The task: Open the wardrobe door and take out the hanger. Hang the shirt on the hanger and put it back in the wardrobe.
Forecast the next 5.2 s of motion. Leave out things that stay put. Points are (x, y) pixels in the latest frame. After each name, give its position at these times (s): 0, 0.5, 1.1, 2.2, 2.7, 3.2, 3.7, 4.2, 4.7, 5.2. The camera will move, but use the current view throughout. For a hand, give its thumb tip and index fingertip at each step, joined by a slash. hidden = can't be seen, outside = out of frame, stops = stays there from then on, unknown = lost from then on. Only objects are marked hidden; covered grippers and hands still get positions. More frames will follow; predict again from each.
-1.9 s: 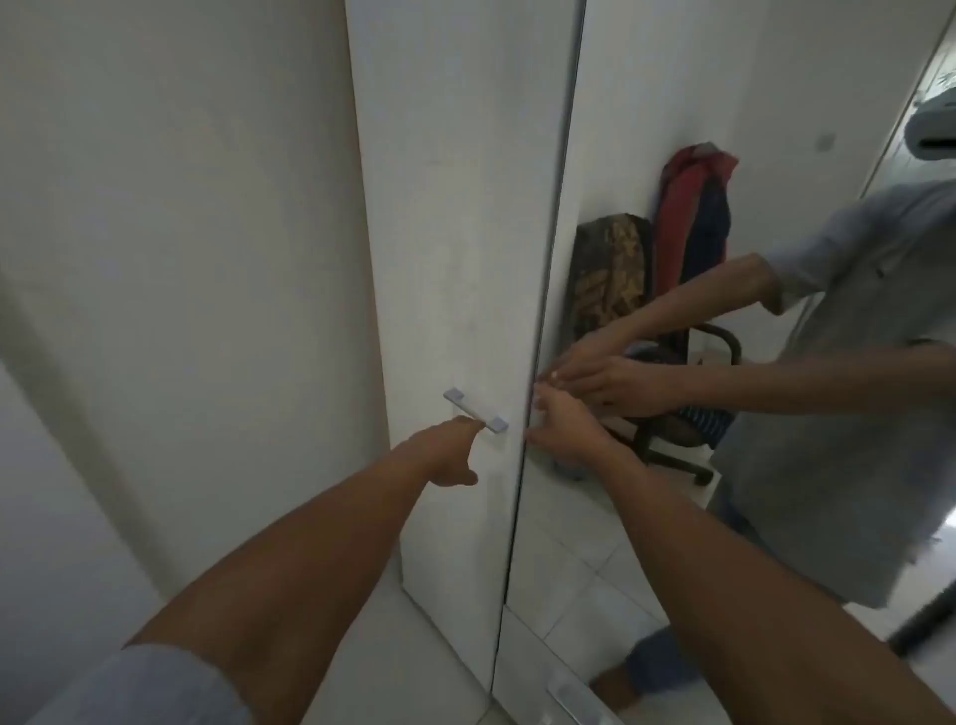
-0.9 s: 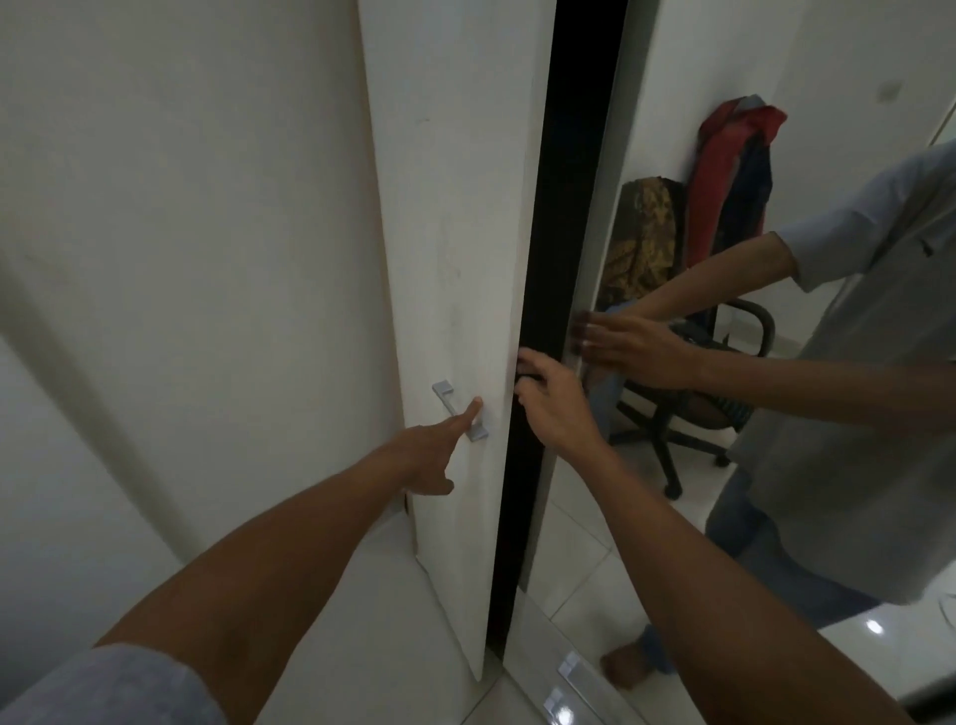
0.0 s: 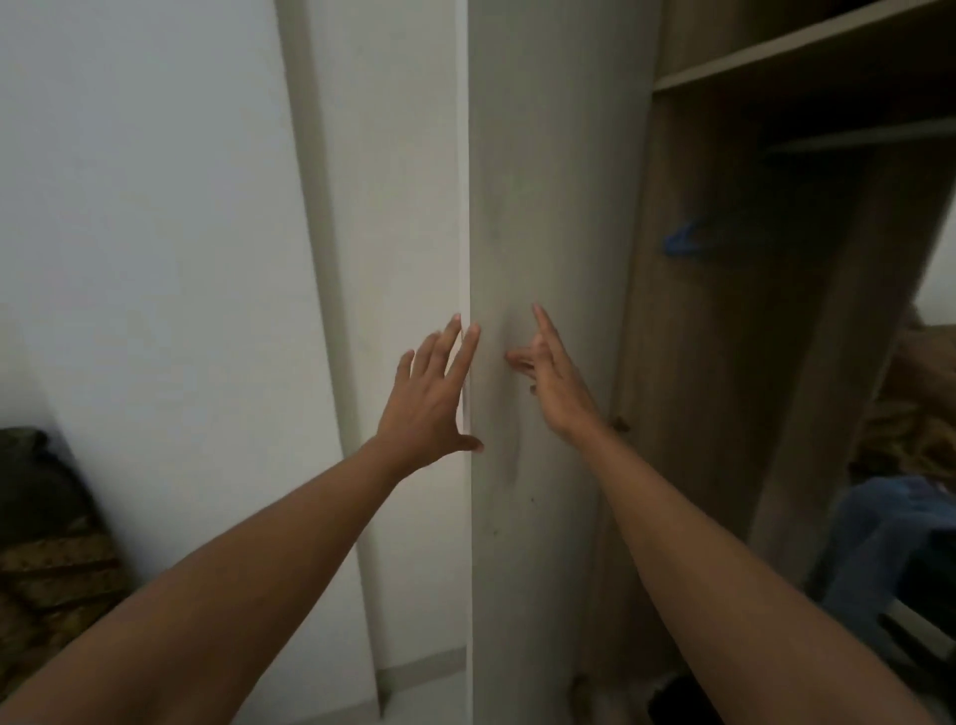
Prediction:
white wardrobe door: (545, 299) (511, 284) (516, 269) (533, 166) stops
blue plastic hanger: (732, 227) (732, 227) (732, 227) (732, 227) (732, 227) (754, 207) (778, 216) (756, 245) (590, 255) (213, 261)
left hand: (486, 457)/(469, 324) (440, 384)/(427, 283) (463, 354)/(467, 275) (678, 266)/(707, 188) (741, 247)/(760, 177) (730, 239)/(765, 176) (764, 222)/(792, 193) (717, 261)/(757, 220) (543, 286)/(579, 221) (169, 309)/(166, 218)
right hand: (534, 331)/(537, 303) (514, 326)/(530, 268) (529, 343)/(532, 277) (702, 257)/(769, 188) (738, 241)/(785, 181) (751, 248)/(789, 184) (761, 243)/(819, 202) (736, 270)/(787, 232) (576, 299)/(619, 227) (222, 309)/(232, 215)

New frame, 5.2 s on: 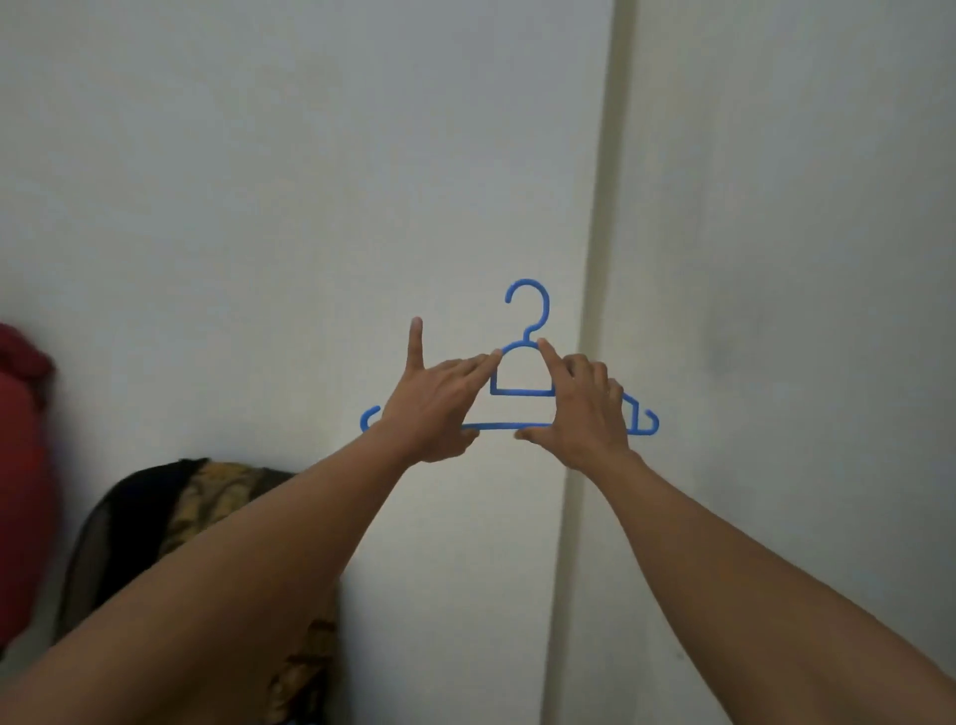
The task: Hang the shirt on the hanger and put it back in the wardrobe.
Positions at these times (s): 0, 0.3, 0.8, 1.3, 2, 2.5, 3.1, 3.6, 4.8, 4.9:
blue plastic hanger: (523, 386) (354, 409) (256, 462) (289, 502) (279, 517) (289, 513) (269, 509) (270, 508) (316, 477) (336, 460)
brown batik shirt: (254, 568) (254, 568) (254, 568) (254, 568) (236, 589) (232, 586) (240, 593) (235, 597) (235, 574) (234, 563)
left hand: (473, 425)/(496, 342) (311, 446)/(328, 374) (225, 492)/(227, 431) (243, 473)/(252, 454) (199, 528)/(211, 526) (222, 478)/(227, 459) (222, 487)/(231, 479) (229, 476)/(239, 468) (226, 441)/(253, 429) (232, 426)/(255, 412)
right hand: (513, 431)/(545, 341) (346, 445)/(374, 369) (254, 493)/(273, 426) (277, 535)/(299, 470) (270, 545)/(287, 479) (278, 542)/(297, 477) (254, 534)/(279, 472) (255, 532)/(282, 472) (289, 502)/(337, 448) (310, 488)/(356, 434)

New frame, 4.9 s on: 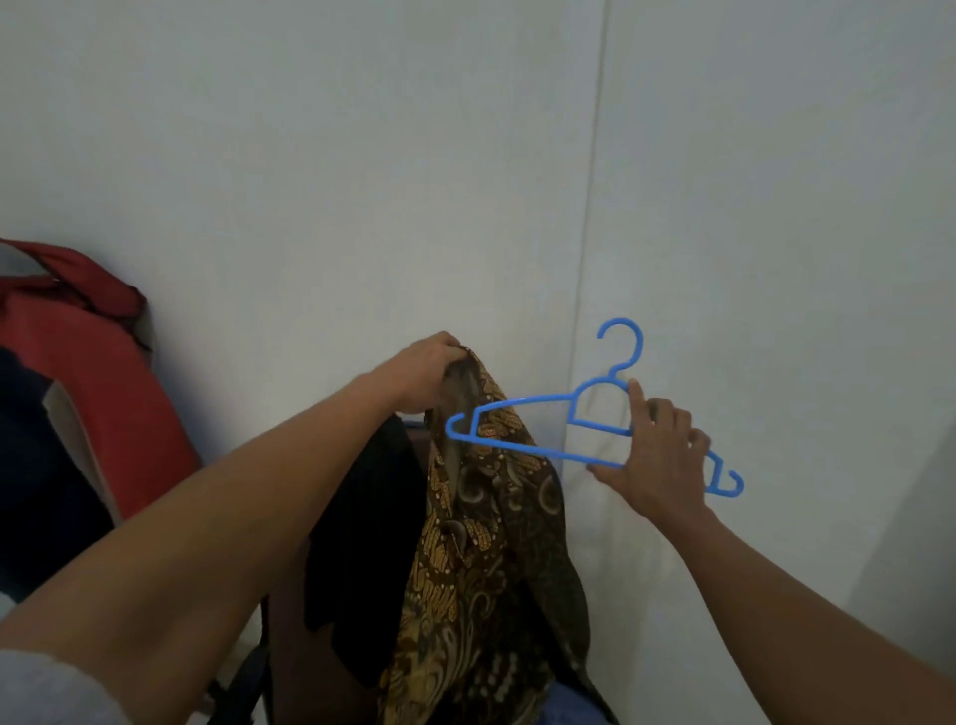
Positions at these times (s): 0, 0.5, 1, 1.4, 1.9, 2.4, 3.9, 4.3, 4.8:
blue plastic hanger: (600, 420) (626, 287) (574, 193) (533, 120) (494, 56) (516, 22) (374, 152) (374, 167) (398, 158)
brown batik shirt: (490, 561) (499, 490) (493, 409) (442, 378) (410, 373) (429, 366) (388, 394) (384, 396) (410, 379)
left hand: (447, 384)/(467, 359) (504, 290)/(504, 261) (525, 246)/(526, 143) (486, 196)/(472, 51) (443, 153)/(421, 2) (455, 144)/outside (318, 236)/(306, 114) (318, 223)/(309, 114) (351, 215)/(328, 108)
right hand: (583, 463)/(635, 383) (603, 338)/(682, 245) (538, 244)/(628, 139) (507, 188)/(590, 50) (464, 213)/(453, 194) (441, 219)/(485, 169) (583, 183)/(581, 176) (576, 199)/(573, 195) (573, 179)/(555, 180)

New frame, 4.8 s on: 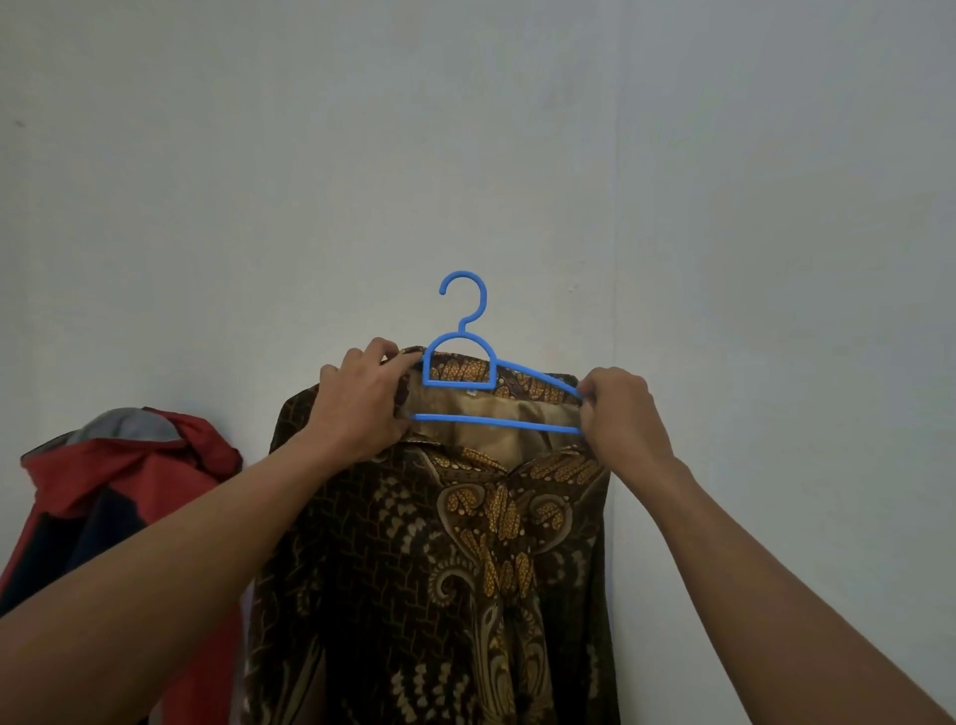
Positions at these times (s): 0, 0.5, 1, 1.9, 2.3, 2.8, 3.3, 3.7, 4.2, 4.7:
blue plastic hanger: (460, 380) (474, 384) (487, 372) (500, 385) (505, 382) (499, 378) (489, 368) (476, 372) (489, 363) (554, 389)
brown batik shirt: (456, 561) (479, 560) (474, 554) (494, 567) (501, 564) (501, 561) (480, 552) (466, 552) (483, 559) (555, 604)
left hand: (422, 419)/(415, 348) (445, 423)/(432, 352) (453, 420)/(437, 335) (428, 404)/(430, 374) (457, 375)/(451, 351) (487, 396)/(481, 329) (473, 420)/(459, 314) (464, 423)/(435, 324) (483, 421)/(452, 312) (576, 389)/(535, 286)
right hand: (594, 396)/(580, 394) (501, 452)/(495, 439) (484, 434)/(491, 330) (515, 422)/(508, 332) (502, 432)/(512, 331) (489, 428)/(503, 324) (489, 400)/(515, 306) (552, 341)/(547, 340) (506, 437)/(529, 318) (583, 453)/(585, 331)

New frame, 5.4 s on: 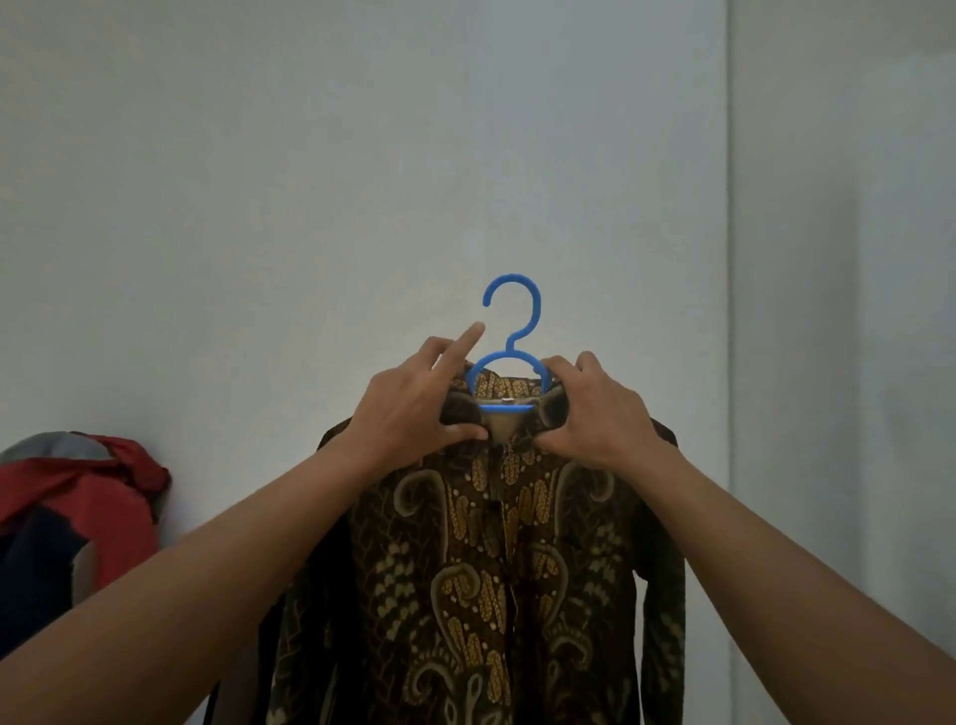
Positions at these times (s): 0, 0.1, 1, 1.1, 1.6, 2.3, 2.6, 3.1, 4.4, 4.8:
blue plastic hanger: (508, 401) (530, 406) outside outside outside outside outside outside outside outside
brown batik shirt: (493, 568) (512, 594) outside outside outside outside outside outside outside outside
left hand: (486, 436)/(476, 328) (511, 471)/(503, 344) outside outside outside outside outside outside outside outside
right hand: (525, 432)/(537, 364) (548, 437)/(563, 367) outside outside outside outside outside outside outside outside

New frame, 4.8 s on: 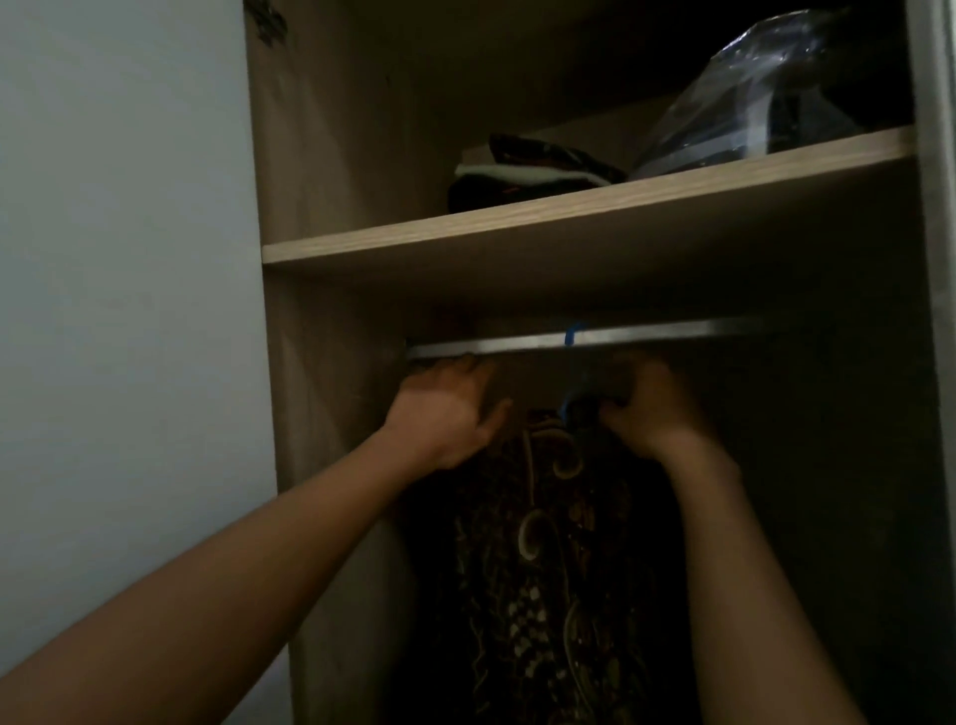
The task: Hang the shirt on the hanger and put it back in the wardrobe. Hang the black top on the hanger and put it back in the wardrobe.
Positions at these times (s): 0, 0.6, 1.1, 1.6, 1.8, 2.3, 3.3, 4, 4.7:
teal wire hanger: (434, 442) (434, 442) (450, 451) (467, 418) (459, 435) (279, 532) hidden hidden hidden
left hand: (512, 399)/(497, 363) (423, 491)/(413, 411) (415, 482)/(420, 415) (420, 439)/(424, 402) (425, 485)/(426, 414) (378, 477)/(385, 413) unknown
right hand: (592, 408)/(598, 368) (446, 425)/(444, 397) (458, 483)/(441, 395) (480, 482)/(462, 404) (483, 510)/(466, 451) (427, 524)/(420, 453) unknown

